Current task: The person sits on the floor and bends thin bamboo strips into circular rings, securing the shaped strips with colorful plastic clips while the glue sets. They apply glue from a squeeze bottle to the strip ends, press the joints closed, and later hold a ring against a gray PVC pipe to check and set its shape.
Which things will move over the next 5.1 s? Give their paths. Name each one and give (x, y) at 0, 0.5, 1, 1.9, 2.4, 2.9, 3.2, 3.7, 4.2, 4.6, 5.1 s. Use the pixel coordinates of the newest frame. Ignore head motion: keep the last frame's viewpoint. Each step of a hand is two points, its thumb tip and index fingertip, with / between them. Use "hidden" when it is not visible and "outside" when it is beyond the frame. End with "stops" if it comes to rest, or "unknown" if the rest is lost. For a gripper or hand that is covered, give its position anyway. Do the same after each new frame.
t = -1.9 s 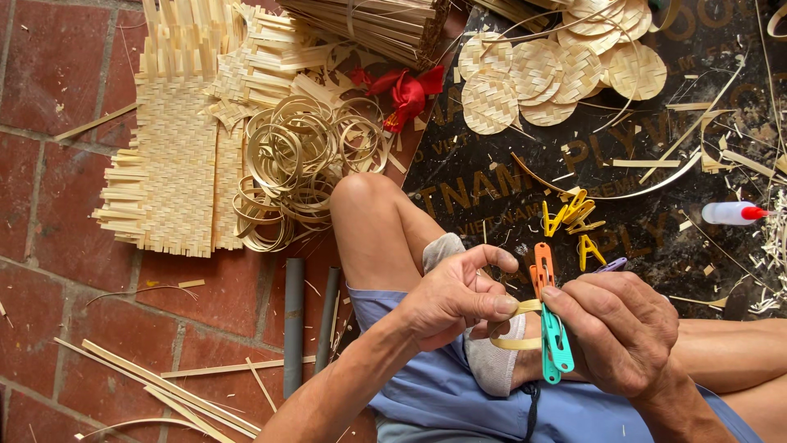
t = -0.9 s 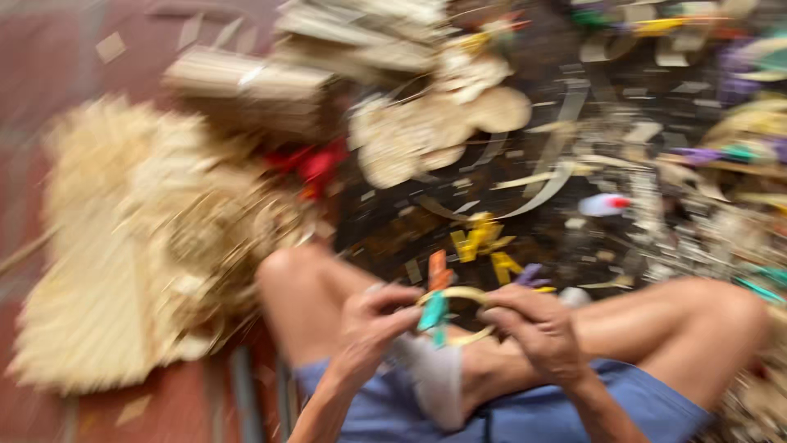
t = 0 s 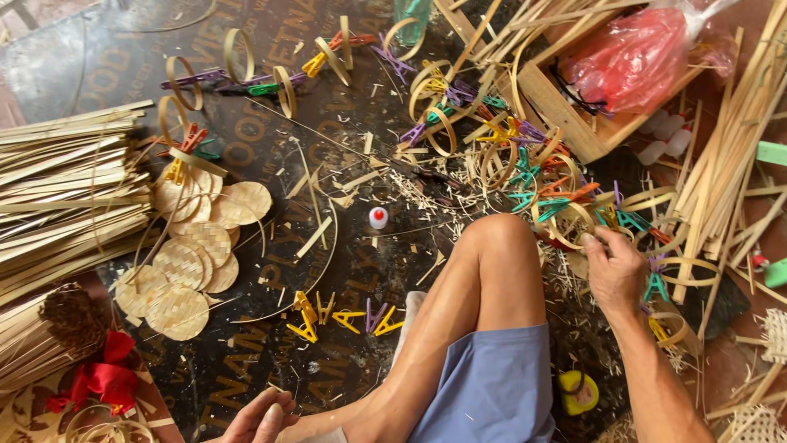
bamboo ring: (569, 225) (497, 154) (497, 154) hidden hidden hidden hidden hidden hidden hidden hidden
curved bamboo strip: (314, 282) (314, 282) (314, 282) (262, 399) outside outside outside outside outside outside (309, 427)
left hand: (273, 407)/(273, 389) (286, 386)/(290, 371) (288, 386)/(290, 374) outside/(193, 424) outside outside outside outside outside outside outside
right hand: (587, 238)/(597, 229) (517, 176)/(519, 169) (288, 87)/(294, 86) (305, 354)/(293, 351) (336, 326)/(321, 331) outside/(326, 441) (349, 432)/(333, 434) (350, 433)/(346, 432) (333, 439)/(315, 426) outside/(341, 430) (355, 423)/(346, 397)

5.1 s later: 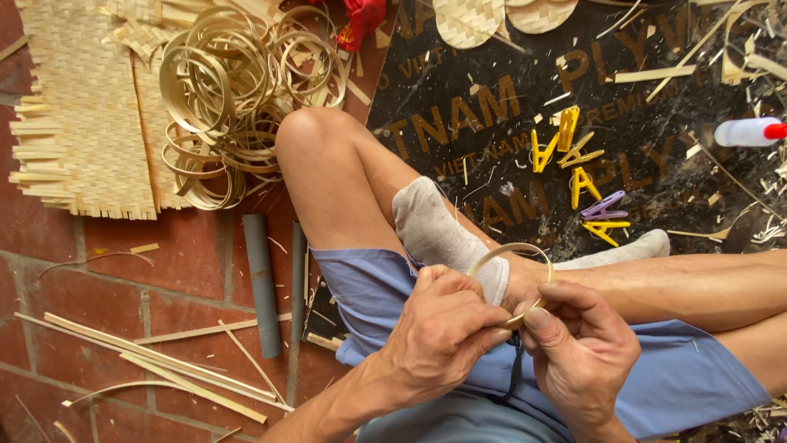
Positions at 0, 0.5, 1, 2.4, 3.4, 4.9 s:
glue bottle with red cap: (749, 132) (749, 132) (749, 132) (573, 265) (545, 272) (724, 132)
curved bamboo strip: (510, 282) (515, 268) (487, 270) (466, 240) (466, 238) (454, 244)
left hand: (504, 341)/(504, 321) (505, 312)/(506, 286) (478, 323)/(481, 288) (477, 282)/(479, 257) (477, 280)/(480, 250) (453, 278)/(461, 259)
right hand: (538, 319)/(549, 290) (540, 294)/(554, 271) (491, 309)/(496, 283) (566, 283)/(577, 237) (561, 291)/(545, 245) (622, 217)/(606, 198)

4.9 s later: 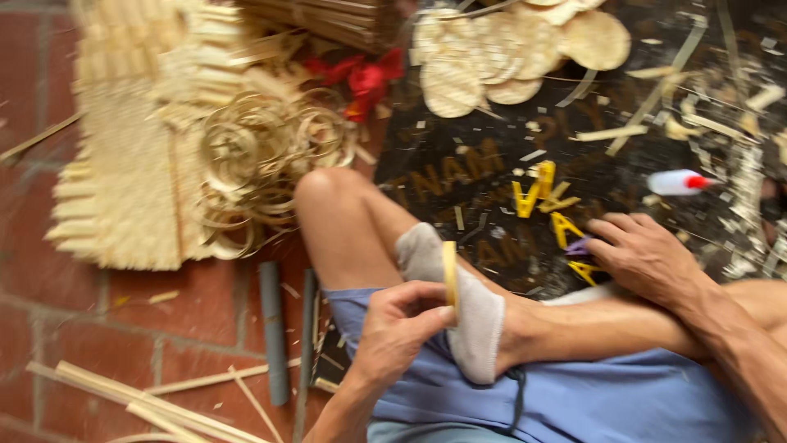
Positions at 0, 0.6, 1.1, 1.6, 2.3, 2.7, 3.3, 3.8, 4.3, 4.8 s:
curved bamboo strip: (450, 282) (457, 274) (458, 278) (473, 276) (452, 261) (450, 258) (454, 297) (516, 315) outside hidden
purple plastic clip: (579, 247) (477, 306) (475, 317) (476, 319) (475, 325) (476, 322) (487, 304) (557, 323) outside hidden
yellow plastic clip: (564, 229) (564, 229) (564, 229) (526, 250) (465, 284) (463, 279) (462, 245) (541, 255) hidden hidden
left hand: (450, 312)/(458, 295) (451, 310)/(460, 294) (445, 312)/(455, 297) (454, 301)/(469, 273) (461, 300)/(471, 212) (458, 298)/(469, 212) (461, 275)/(480, 205) (492, 301)/(503, 243) (502, 295)/(503, 260) (511, 301)/(520, 276)
right hand: (601, 256)/(586, 240) (514, 320)/(483, 294) (527, 319)/(503, 288) (543, 247)/(523, 227) (469, 279)/(458, 259) (464, 274)/(453, 255) (488, 278)/(477, 258) (542, 302)/(556, 273) outside outside

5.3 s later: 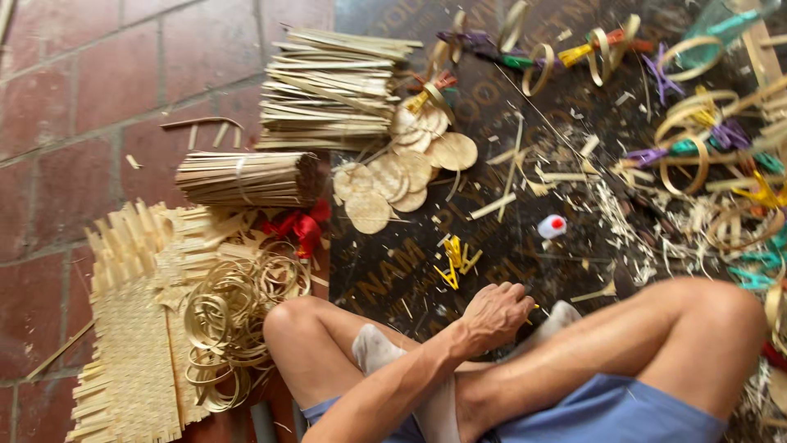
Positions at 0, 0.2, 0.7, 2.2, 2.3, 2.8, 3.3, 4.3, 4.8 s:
yellow plastic clip: (529, 315) (467, 263) hidden hidden hidden hidden hidden hidden hidden
bunch of yellow clips: (456, 261) (457, 251) (461, 224) (726, 133) (738, 87) stops
pair of bamboo rings: (437, 84) (437, 84) (437, 84) (437, 84) (437, 84) (437, 84) (437, 84) (466, 212) (430, 293)
orange plastic clip: (443, 82) (443, 82) (443, 82) (443, 82) (443, 82) (443, 82) (443, 82) (484, 144) (430, 269)
teal plastic clip: (446, 101) (446, 101) (446, 101) (446, 101) (446, 101) (446, 101) (446, 101) (458, 176) (411, 262)
yellow plastic clip: (419, 101) (419, 101) (419, 101) (419, 101) (419, 101) (419, 101) (419, 101) (454, 192) (383, 271)
left hand: (521, 309)/(524, 300) (480, 282)/(474, 254) (487, 235)/(477, 233) (468, 262)/(457, 238) (469, 263)/(458, 239) (473, 266)/(462, 242) (486, 253)/(473, 229) (459, 247)/(460, 238) (420, 285)/(421, 284)
right hand: (432, 358)/(432, 339) (406, 366)/(401, 343) (488, 271)/(489, 263) (763, 96)/(786, 90) outside (744, 59)/(759, 49) (549, 69)/(547, 67) (480, 194)/(483, 178) (460, 311)/(456, 297)

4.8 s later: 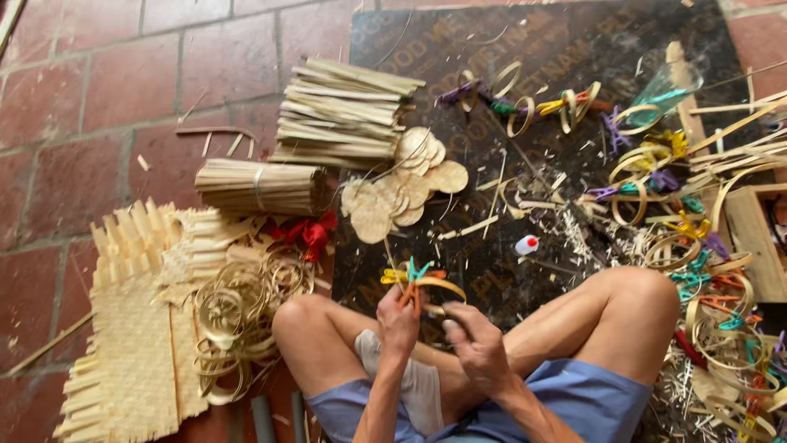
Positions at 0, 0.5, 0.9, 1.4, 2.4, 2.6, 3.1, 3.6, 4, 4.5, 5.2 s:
pair of bamboo rings: (433, 295) (434, 297) (410, 291) (457, 347) (494, 331) (505, 332) (463, 315) (215, 270) (225, 313) stops
orange plastic clip: (433, 276) (459, 284) (479, 288) (513, 301) hidden hidden hidden (591, 138) (588, 122) stops
teal plastic clip: (416, 269) (429, 271) (410, 267) (478, 313) (544, 343) (539, 335) (503, 314) (596, 132) (581, 155) stops
yellow plastic clip: (393, 276) (412, 275) (386, 266) (432, 308) (527, 359) (537, 365) (517, 341) hidden hidden hidden hidden
orange plastic clip: (409, 297) (418, 316) (428, 337) (448, 379) (549, 336) (554, 328) hidden hidden hidden hidden hidden
bamboo ring: (466, 91) (466, 91) (466, 91) (466, 91) (466, 91) (466, 91) (466, 91) (466, 91) (466, 91) (448, 71) (408, 258)
purple plastic clip: (451, 96) (451, 96) (451, 96) (451, 96) (451, 96) (451, 96) (451, 96) (451, 96) (451, 96) (433, 79) (412, 276)
purple plastic clip: (472, 85) (472, 85) (472, 85) (472, 85) (472, 85) (472, 85) (472, 85) (472, 85) (472, 85) (457, 69) (385, 252)
left hand: (420, 290)/(420, 290) (437, 302)/(432, 291) (419, 301)/(417, 288) (443, 369)/(446, 363) (493, 367)/(490, 323) (507, 366)/(498, 322) (455, 343)/(459, 321) (242, 291)/(222, 267) (232, 326)/(219, 312) (213, 332)/(204, 322) (385, 267)/(394, 269)
right hand: (456, 310)/(452, 299) (474, 288)/(458, 282) (488, 298)/(473, 280) (495, 308)/(483, 297) (542, 325)/(507, 322) (526, 340)/(500, 339) (490, 324)/(482, 320) (577, 155)/(590, 142) (576, 129)/(582, 124) (442, 83)/(442, 85) (435, 276)/(418, 268)

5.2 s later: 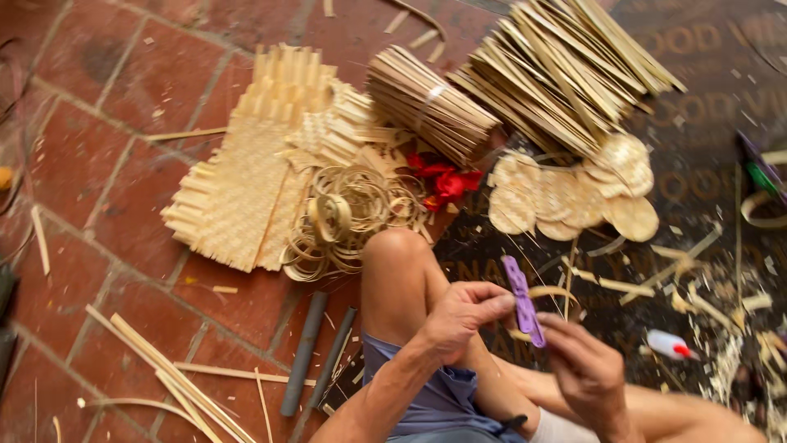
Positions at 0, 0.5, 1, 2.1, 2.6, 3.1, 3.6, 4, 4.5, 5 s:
bamboo ring: (544, 313) (523, 328) (556, 362) (559, 357) (557, 379) (541, 385) (568, 402) (545, 344) hidden hidden
purple plastic clip: (529, 322) (596, 347) (648, 317) (573, 355) (573, 355) (573, 355) (573, 355) (573, 355) (573, 355) hidden
purple plastic clip: (515, 278) (524, 317) (703, 312) (589, 369) (589, 369) (589, 369) (589, 369) (589, 369) (589, 369) hidden
left hand: (511, 301)/(518, 307) (520, 349)/(520, 342) (532, 351)/(536, 360) (536, 377)/(546, 372) (541, 393)/(547, 391) (527, 386)/(534, 386) (556, 382)/(563, 376) (519, 310)/(528, 297) (452, 345)/(470, 324) (499, 295)/(515, 286)
right hand: (556, 344)/(544, 325) (587, 373)/(585, 340) (683, 320)/(688, 299) (628, 368)/(612, 343) (591, 388)/(587, 380) (572, 392)/(565, 395) outside/(603, 440) (631, 394)/(636, 389) outside outside

